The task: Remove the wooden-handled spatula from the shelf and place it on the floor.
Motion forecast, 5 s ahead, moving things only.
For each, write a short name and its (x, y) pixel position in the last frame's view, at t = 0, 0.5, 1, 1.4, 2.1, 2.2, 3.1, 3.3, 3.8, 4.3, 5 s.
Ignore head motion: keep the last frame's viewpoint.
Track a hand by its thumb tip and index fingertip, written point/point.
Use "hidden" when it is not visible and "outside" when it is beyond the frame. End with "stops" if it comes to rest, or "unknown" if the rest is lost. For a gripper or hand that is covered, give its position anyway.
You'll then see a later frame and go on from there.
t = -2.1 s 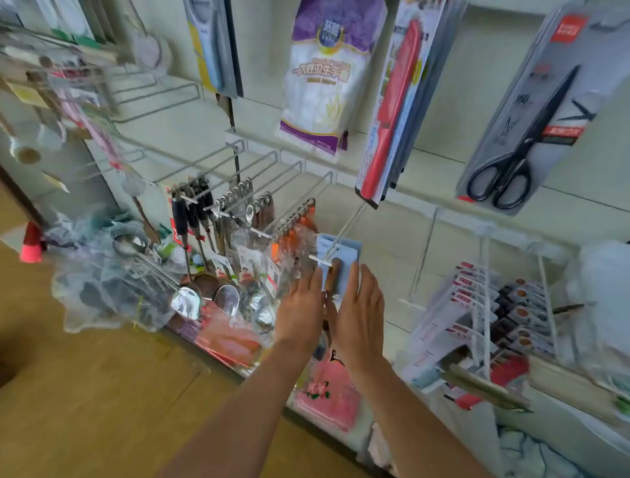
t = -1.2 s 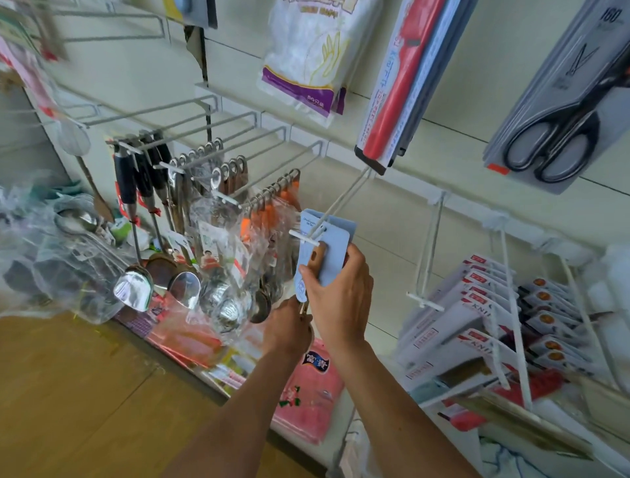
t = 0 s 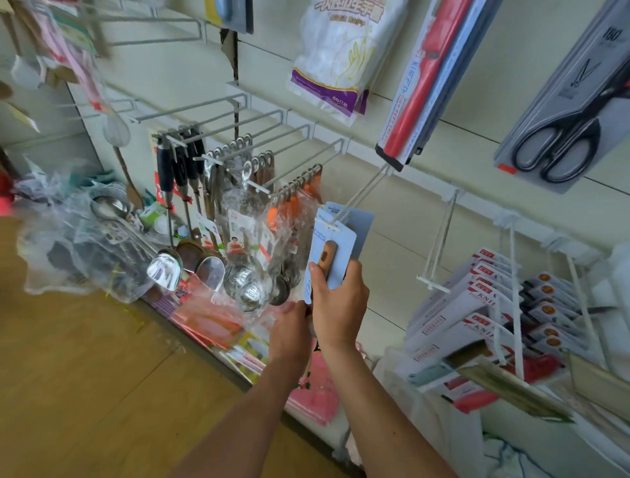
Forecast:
wooden-handled steel spatula with blue card: (311, 304) (253, 327) outside hidden hidden hidden hidden hidden hidden hidden outside
left hand: (307, 316)/(309, 318) (248, 341)/(253, 342) outside unknown
right hand: (312, 262)/(334, 274) (244, 283)/(272, 288) outside unknown

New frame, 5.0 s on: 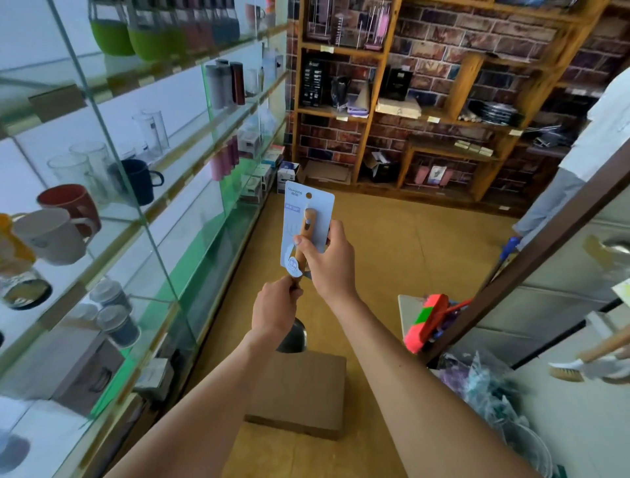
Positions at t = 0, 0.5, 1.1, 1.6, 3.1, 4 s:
wooden-handled steel spatula with blue card: (296, 274) (295, 193) (300, 195) (290, 240) (269, 361) (267, 371)
left hand: (294, 287)/(298, 290) (299, 231)/(299, 235) (301, 228)/(301, 232) (289, 265)/(291, 268) (269, 372)/(268, 375) (266, 377)/(268, 377)
right hand: (299, 236)/(314, 234) (301, 183)/(314, 181) (304, 189)/(313, 189) (293, 229)/(302, 226) (273, 339)/(277, 337) (272, 352)/(280, 350)

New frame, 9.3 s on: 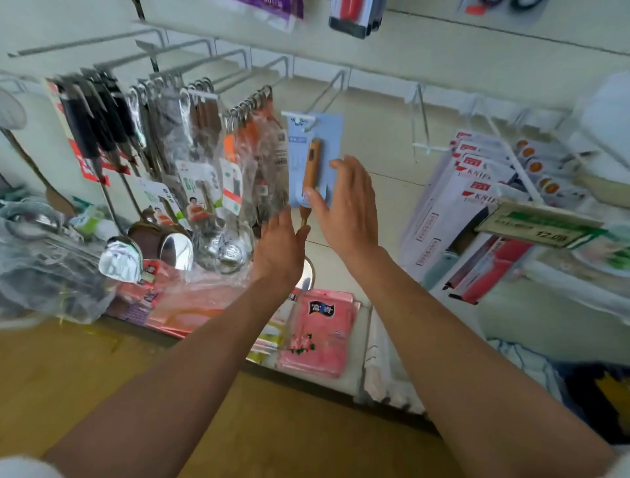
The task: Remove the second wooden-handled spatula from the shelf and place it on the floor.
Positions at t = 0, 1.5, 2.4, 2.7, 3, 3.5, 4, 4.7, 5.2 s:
wooden-handled steel spatula with blue card: (305, 212) (295, 219) (236, 254) (147, 250) outside outside hidden hidden outside
left hand: (305, 228)/(288, 209) (290, 234)/(294, 234) (244, 267)/(247, 269) (162, 271)/(162, 271) (27, 283)/(28, 284) outside outside outside outside
right hand: (310, 192)/(333, 170) (299, 165)/(334, 144) (223, 194)/(258, 162) (116, 187)/(149, 144) outside outside unknown

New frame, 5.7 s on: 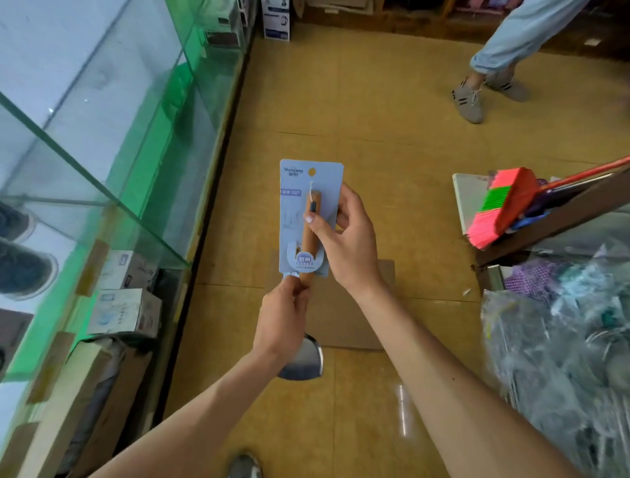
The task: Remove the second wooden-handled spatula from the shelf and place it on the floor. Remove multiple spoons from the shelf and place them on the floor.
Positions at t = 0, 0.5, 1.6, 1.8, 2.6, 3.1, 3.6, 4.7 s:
wooden-handled steel spatula with blue card: (304, 276) (293, 270) (310, 291) (310, 291) (312, 297) (312, 297) (312, 297) hidden
left hand: (302, 289)/(308, 292) (293, 278)/(296, 280) (313, 295)/(316, 291) (315, 293)/(317, 290) (301, 264)/(289, 255) (344, 264)/(331, 243) (551, 359)/(537, 306) unknown
right hand: (311, 215)/(328, 186) (299, 217)/(305, 202) (307, 267)/(325, 256) (308, 269)/(324, 257) (313, 256)/(333, 244) (376, 255)/(402, 239) (603, 382)/outside unknown

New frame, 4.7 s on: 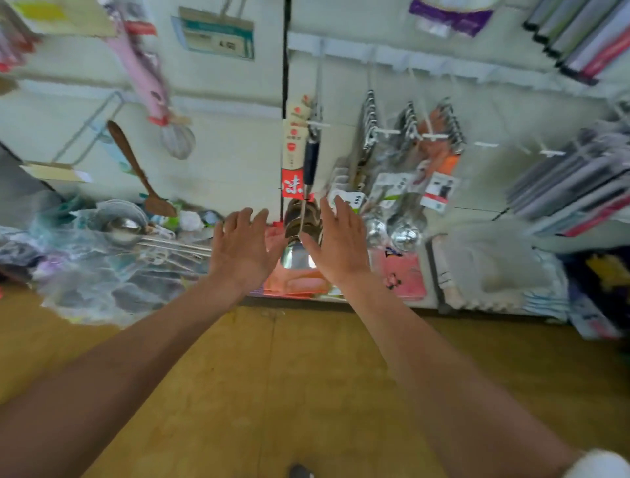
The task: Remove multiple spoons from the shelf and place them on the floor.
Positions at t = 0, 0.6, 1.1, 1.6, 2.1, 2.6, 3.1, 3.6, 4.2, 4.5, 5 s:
orange-handled steel spoon in plastic wrap: (436, 195) (436, 195) (436, 195) (436, 195) (435, 198) (434, 199) (436, 209) (402, 219) (349, 219) (291, 222) (157, 260)
left hand: (283, 235)/(262, 208) (408, 227)/(394, 199) (435, 213)/(425, 189) (434, 204)/(421, 190) (433, 208)/(424, 202) (421, 206)/(423, 206) (425, 216)/(432, 218) (395, 228)/(394, 228) (345, 227)/(347, 229) (287, 231)/(288, 237) (162, 267)/(165, 268)
right hand: (303, 230)/(326, 196) (425, 221)/(454, 191) (447, 210)/(468, 184) (442, 171)/(467, 153) (438, 169)/(453, 158) (447, 167)/(457, 156) (448, 177)/(461, 166) (414, 189)/(428, 177) (353, 184)/(364, 172) (286, 188)/(295, 172) (123, 229)/(132, 208)

